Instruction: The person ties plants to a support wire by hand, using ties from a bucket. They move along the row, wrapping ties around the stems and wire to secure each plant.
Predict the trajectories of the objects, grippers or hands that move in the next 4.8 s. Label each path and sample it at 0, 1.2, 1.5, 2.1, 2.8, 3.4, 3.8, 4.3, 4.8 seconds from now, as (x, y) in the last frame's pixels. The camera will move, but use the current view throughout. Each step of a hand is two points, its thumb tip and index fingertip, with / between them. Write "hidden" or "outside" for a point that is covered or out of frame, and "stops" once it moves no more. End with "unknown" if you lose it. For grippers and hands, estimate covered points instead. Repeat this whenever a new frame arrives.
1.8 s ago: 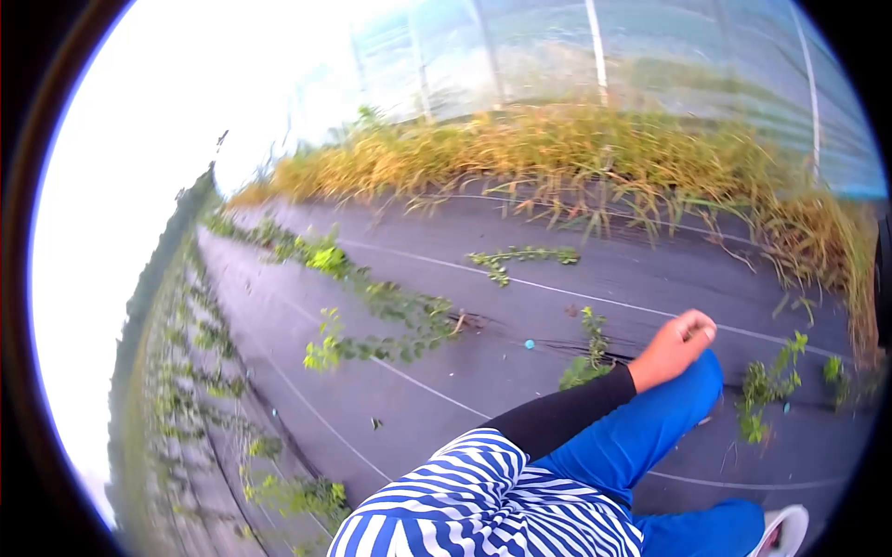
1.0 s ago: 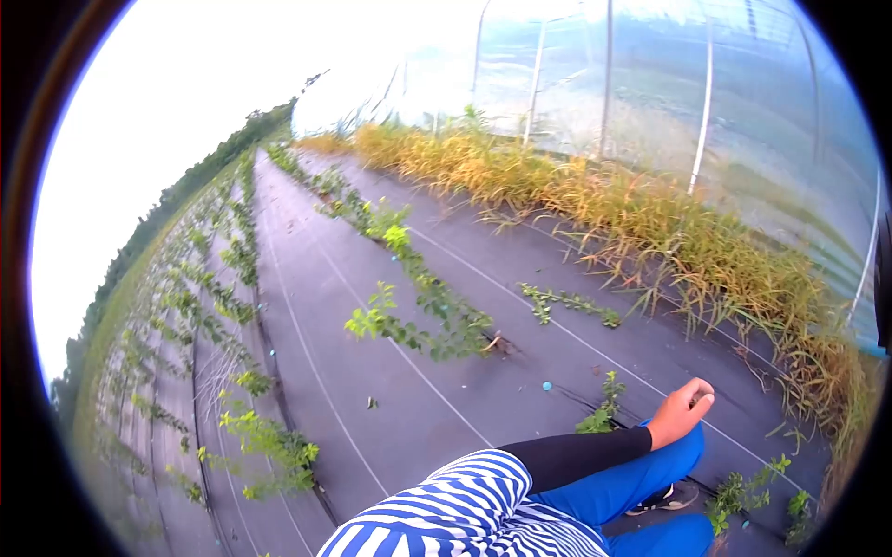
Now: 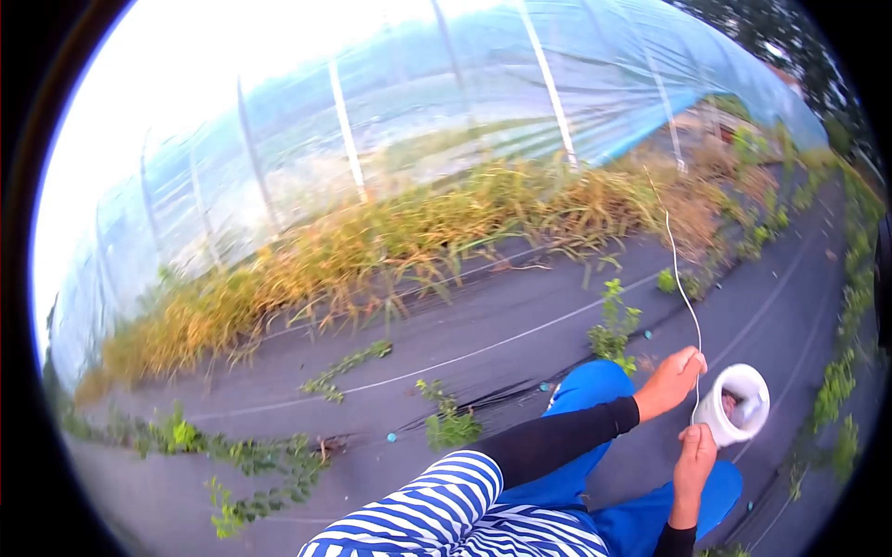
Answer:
long bent white wire: (680, 285) (765, 346) (787, 391) hidden hidden hidden hidden hidden hidden
left hand: (701, 357)/(700, 371) (756, 371)/(752, 383) (758, 405)/(756, 414) (743, 407)/(740, 438) (704, 439)/(707, 450) (700, 451)/(702, 458) (699, 452)/(701, 457) (711, 424)/(715, 430) (707, 439)/(710, 448)
right hand: (696, 426)/(686, 440) (737, 447)/(736, 453) (729, 482)/(726, 488) (748, 486)/(759, 479) (700, 453)/(707, 452) (703, 456)/(708, 453) (708, 450)/(712, 448) (694, 460)/(694, 455) (702, 451)/(697, 446)

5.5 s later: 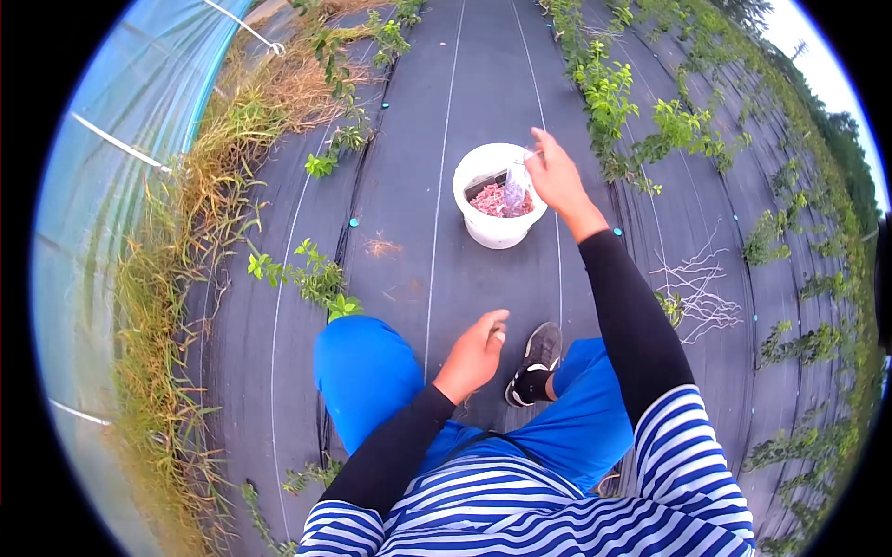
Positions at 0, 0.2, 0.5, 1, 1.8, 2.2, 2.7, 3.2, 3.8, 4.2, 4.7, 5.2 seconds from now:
white plastic bucket: (499, 195) (499, 195) (499, 195) (499, 195) (499, 195) (506, 148) (492, 119) stops
left hand: (501, 335)/(504, 315) (486, 348)/(483, 320) (495, 356)/(495, 327) (378, 277)/(372, 245) (471, 211)/(473, 221) (486, 152)/(487, 162) (483, 130)/(487, 131) (506, 138)/(506, 154) (564, 179)/(561, 184) (553, 168)/(545, 174) (596, 178)/(593, 179) (602, 179)/(604, 180)
right hand: (533, 155)/(536, 134) (538, 161)/(548, 140) (609, 179)/(612, 165) (701, 316)/(690, 304) (558, 244)/(559, 247) (611, 232)/(608, 241) (617, 252)/(611, 256) (639, 245)/(637, 242) (667, 220)/(667, 220) (646, 173)/(645, 171) (635, 190)/(636, 185) (638, 175)/(641, 172)

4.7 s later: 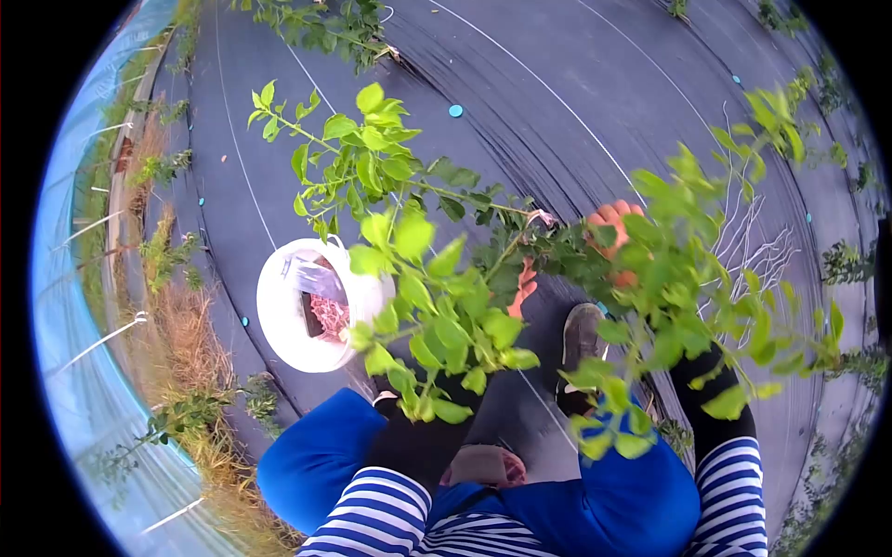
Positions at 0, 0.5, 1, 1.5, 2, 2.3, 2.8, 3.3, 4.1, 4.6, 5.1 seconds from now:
small pink tie: (544, 219) (544, 219) (544, 219) (536, 217) (560, 229) (576, 238) (576, 238) (587, 246) (598, 285) (586, 292) hidden
left hand: (519, 266)/(516, 259) (530, 256)/(535, 248) (535, 258)/(545, 250) (536, 275)/(550, 270) (563, 277)/(558, 284) (564, 262)/(564, 269) (551, 251)/(551, 264) (556, 240)/(564, 258) (563, 252)/(573, 259) (576, 290)/(577, 291) (544, 337)/(554, 329)
right hand: (598, 240)/(593, 221) (592, 237)/(595, 223) (588, 168)/(574, 169) (542, 222)/(556, 224) (599, 172)/(604, 168) (664, 247)/(653, 259) (567, 245)/(568, 233) (577, 247)/(575, 239) (592, 285)/(582, 272) (590, 291)/(580, 281) (559, 322)/(565, 319)

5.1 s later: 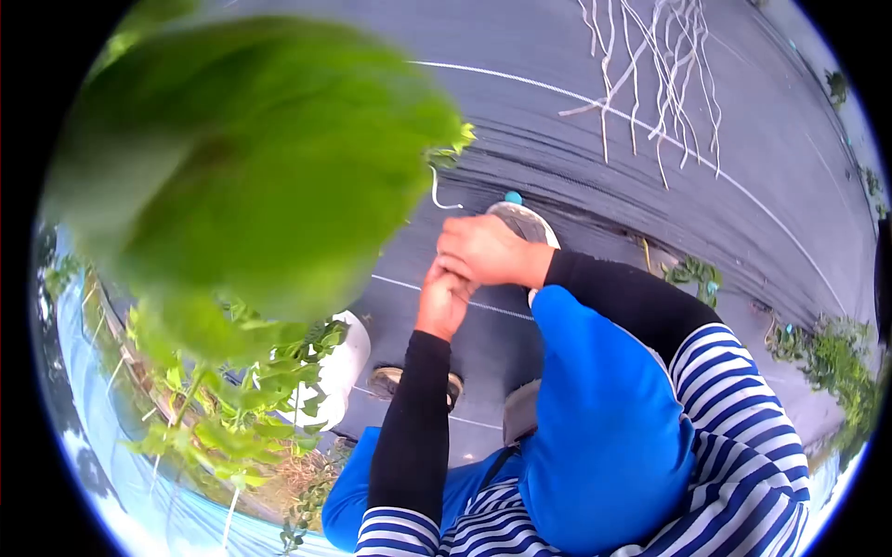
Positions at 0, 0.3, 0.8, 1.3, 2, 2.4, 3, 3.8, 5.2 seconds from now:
left hand: (458, 279)/(460, 267) (426, 275)/(441, 261) (385, 267)/(373, 252) (404, 245)/(374, 214) (417, 259)/(389, 241) (413, 248)/(384, 219) (381, 541)/(382, 526) (304, 532)/(307, 517) (385, 533)/(378, 518)
right hand: (447, 262)/(454, 253) (439, 309)/(433, 291) (524, 224)/(517, 216) (506, 202)/(497, 195) (494, 140)/(490, 136) (541, 238)/(543, 229) (456, 334)/(458, 328) (211, 155)/(213, 152) (563, 205)/(579, 195)

